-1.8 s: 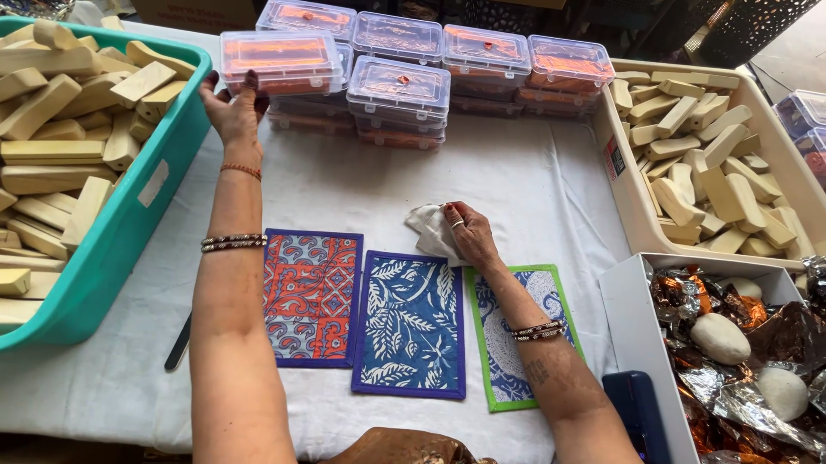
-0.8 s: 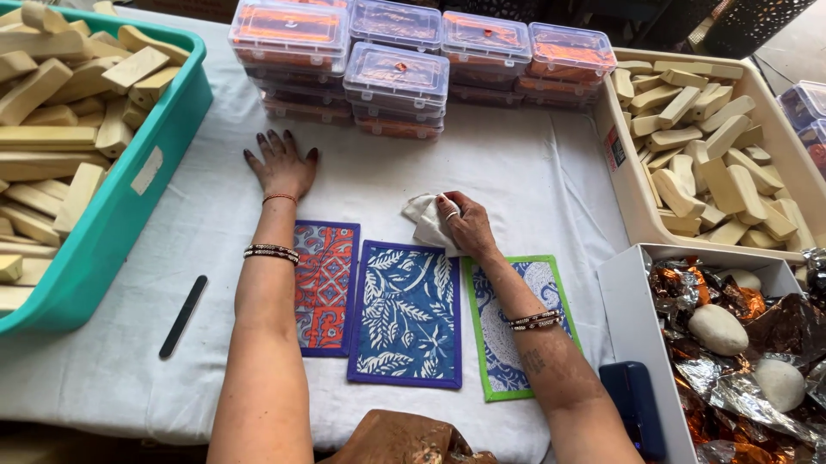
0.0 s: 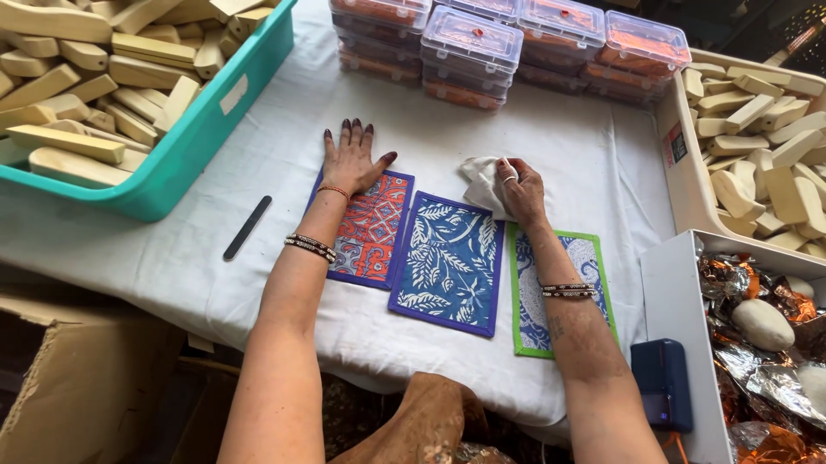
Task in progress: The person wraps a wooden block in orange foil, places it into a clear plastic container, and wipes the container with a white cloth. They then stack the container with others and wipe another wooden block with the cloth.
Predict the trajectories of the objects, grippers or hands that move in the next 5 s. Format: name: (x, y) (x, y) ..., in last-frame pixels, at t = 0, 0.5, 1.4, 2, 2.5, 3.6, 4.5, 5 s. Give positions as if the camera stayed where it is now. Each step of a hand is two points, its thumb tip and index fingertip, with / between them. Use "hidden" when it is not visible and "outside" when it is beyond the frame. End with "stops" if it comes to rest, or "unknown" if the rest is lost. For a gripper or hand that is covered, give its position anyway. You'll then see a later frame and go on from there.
white cloth: (483, 183) (487, 180) (486, 182) (486, 181) (487, 179) (488, 182) (484, 181) (522, 137)
pale wooden block: (177, 104) (177, 104) (177, 104) (197, 91) (197, 90) (177, 84) (443, 143) (479, 178)
left hand: (393, 153)/(366, 122) (405, 189)/(396, 157) (211, 99)/(175, 85) (193, 93)/(180, 107) (194, 100)/(185, 112) (186, 94)/(168, 75) (437, 149)/(433, 134) (467, 191)/(467, 171)
right hand: (501, 160)/(498, 162) (504, 157)/(499, 158) (503, 157)/(499, 158) (504, 159)/(499, 161) (505, 160)/(500, 162) (505, 161)/(500, 163) (502, 160)/(497, 162) (528, 147)/(529, 141)

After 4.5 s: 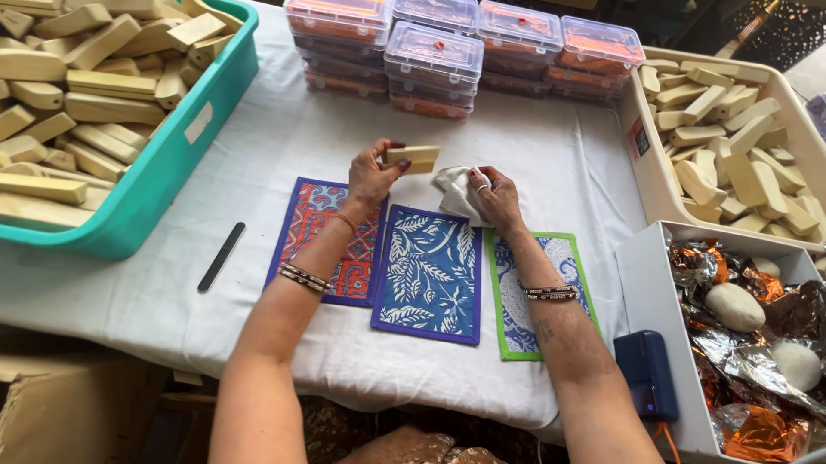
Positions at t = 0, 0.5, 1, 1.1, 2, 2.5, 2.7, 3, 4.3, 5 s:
white cloth: (457, 192) (489, 148) (467, 165) (475, 157) (426, 186) (423, 186) (443, 180) (472, 167) (465, 167) (458, 169)
pale wooden block: (412, 159) (449, 190) (454, 191) (455, 191) hidden hidden (446, 196) (455, 191) stops
left hand: (407, 164)/(402, 150) (440, 203)/(439, 184) (442, 211)/(429, 192) (443, 213)/(429, 194) (438, 210)/(432, 194) (440, 210)/(432, 191) (442, 209)/(431, 194) (441, 214)/(442, 185) (445, 219)/(430, 196) (445, 213)/(429, 196)
right hand: (472, 171)/(468, 173) (495, 157)/(496, 152) (484, 169)/(487, 174) (490, 164)/(493, 168) (436, 194)/(445, 187) (442, 191)/(452, 180) (446, 192)/(454, 184) (479, 172)/(485, 175) (475, 184)/(482, 175) (464, 185)/(474, 183)

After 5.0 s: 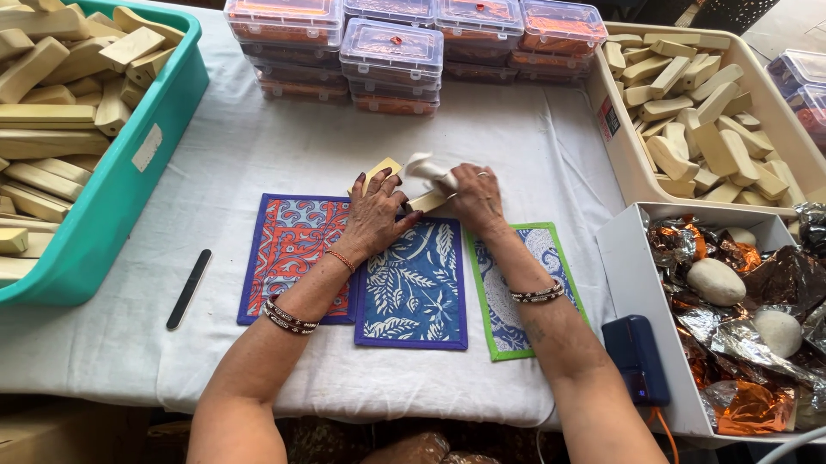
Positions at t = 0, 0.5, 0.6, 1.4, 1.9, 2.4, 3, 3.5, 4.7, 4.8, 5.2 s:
white cloth: (430, 171) (436, 168) (437, 168) (454, 157) (419, 184) (395, 193) (391, 196) (448, 157) (459, 152) stops
pale wooden block: (429, 201) (427, 198) (427, 199) (431, 194) (421, 204) hidden hidden (428, 203) (417, 185) (401, 176) (399, 183)
pale wooden block: (379, 173) (379, 173) (380, 173) (376, 172) (375, 171) (377, 170) (380, 169) (377, 172) (379, 167) (376, 171) (358, 162)
left hand: (421, 218)/(403, 202) (416, 215)/(407, 190) (418, 220)/(411, 190) (413, 216)/(406, 195) (411, 213)/(405, 195) (409, 212)/(407, 188) (406, 208)/(394, 186) (416, 219)/(406, 201) (407, 206)/(389, 191) (397, 198)/(377, 184) (367, 186)/(352, 162)
right hand: (437, 187)/(448, 184) (450, 186)/(456, 178) (448, 185)/(457, 179) (456, 176)/(465, 176) (433, 199)/(435, 177) (416, 206)/(412, 184) (416, 207)/(414, 183) (449, 177)/(457, 168) (452, 174)/(462, 175) stops

